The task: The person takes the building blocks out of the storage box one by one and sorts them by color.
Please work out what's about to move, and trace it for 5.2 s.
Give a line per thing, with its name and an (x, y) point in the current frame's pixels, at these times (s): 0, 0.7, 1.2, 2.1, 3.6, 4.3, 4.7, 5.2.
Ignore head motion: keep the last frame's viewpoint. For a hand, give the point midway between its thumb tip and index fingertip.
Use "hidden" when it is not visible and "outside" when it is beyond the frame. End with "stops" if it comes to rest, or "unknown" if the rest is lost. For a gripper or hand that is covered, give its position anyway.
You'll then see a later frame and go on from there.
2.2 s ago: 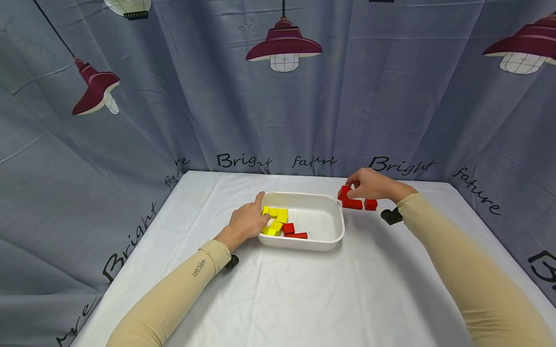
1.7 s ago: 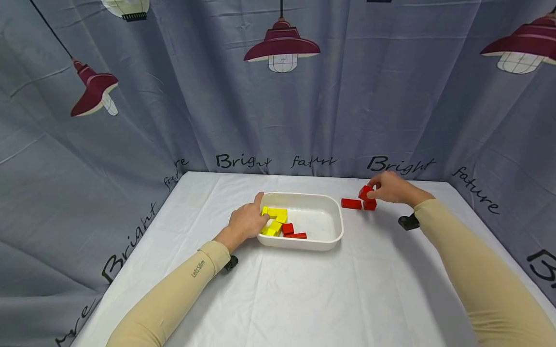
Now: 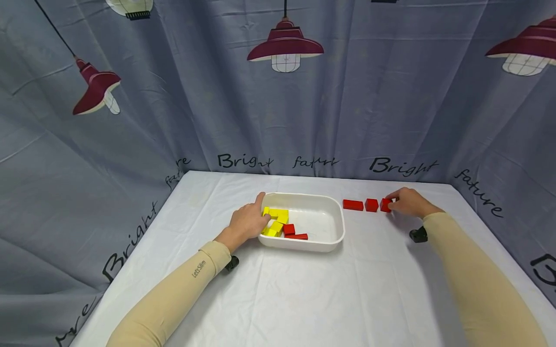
right hand: (396, 204) (394, 204) (386, 199) (359, 203) (319, 225) (309, 234) stops

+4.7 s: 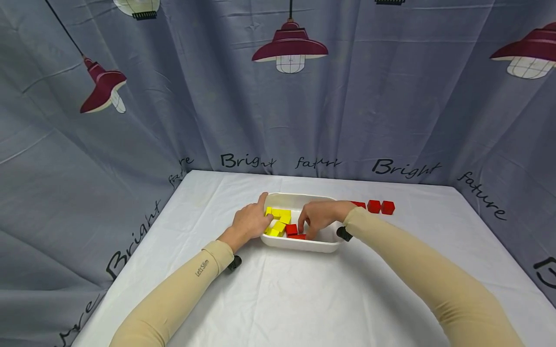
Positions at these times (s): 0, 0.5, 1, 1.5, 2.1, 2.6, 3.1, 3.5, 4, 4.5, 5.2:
long red rectangular block: (297, 237) (297, 237) (299, 235) (307, 227) (323, 213) (341, 207) (355, 205) (361, 213) (358, 216) stops
right hand: (310, 238) (311, 238) (312, 236) (319, 226) (337, 215) (354, 209) (368, 209) (374, 217) (372, 221) stops

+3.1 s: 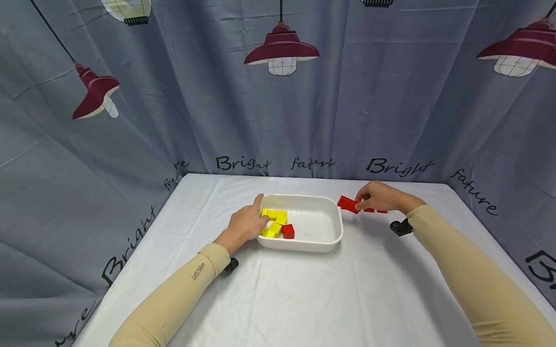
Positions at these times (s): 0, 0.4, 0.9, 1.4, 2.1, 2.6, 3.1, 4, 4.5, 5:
long red rectangular block: (348, 204) (354, 212) (352, 215) stops
right hand: (362, 208) (369, 215) (367, 219) (365, 222) (365, 222) (362, 217) (346, 207) (320, 209) (310, 215) (304, 220)

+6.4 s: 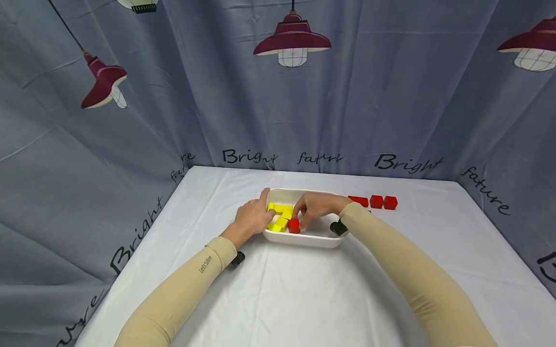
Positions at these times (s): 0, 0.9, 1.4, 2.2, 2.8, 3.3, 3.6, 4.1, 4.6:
red cube block: (294, 226) (299, 221) (307, 212) (328, 202) (347, 195) (362, 196) (372, 202) (379, 208) (381, 212)
right hand: (303, 225) (308, 219) (317, 211) (339, 201) (358, 195) (373, 197) (382, 204) (392, 211) (393, 217)

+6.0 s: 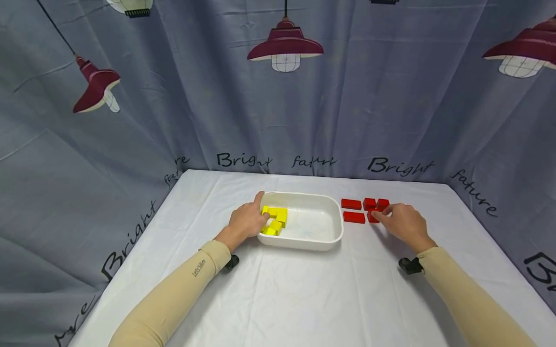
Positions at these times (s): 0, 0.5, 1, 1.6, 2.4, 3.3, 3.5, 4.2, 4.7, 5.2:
right hand: (387, 217) (389, 212) (372, 206) (356, 206) (351, 199) (323, 195) (318, 196) (308, 198) (302, 202) (294, 213)

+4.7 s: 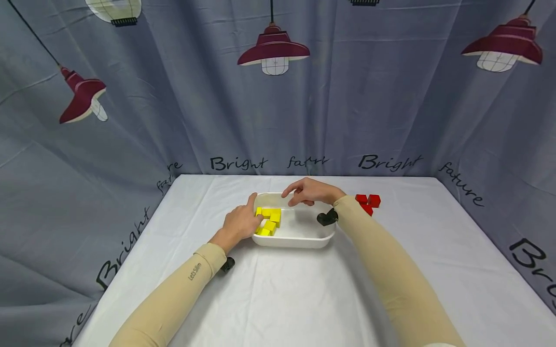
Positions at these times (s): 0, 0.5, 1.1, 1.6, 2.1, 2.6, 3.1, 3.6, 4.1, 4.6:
yellow cube block: (275, 219) (275, 219) (275, 219) (275, 217) (282, 215) (299, 208) (315, 206) (335, 208) (346, 216) (344, 226)
right hand: (292, 202) (285, 213) (284, 219) (284, 218) (290, 213) (309, 207) (326, 204) (347, 207) (357, 215) (355, 225)

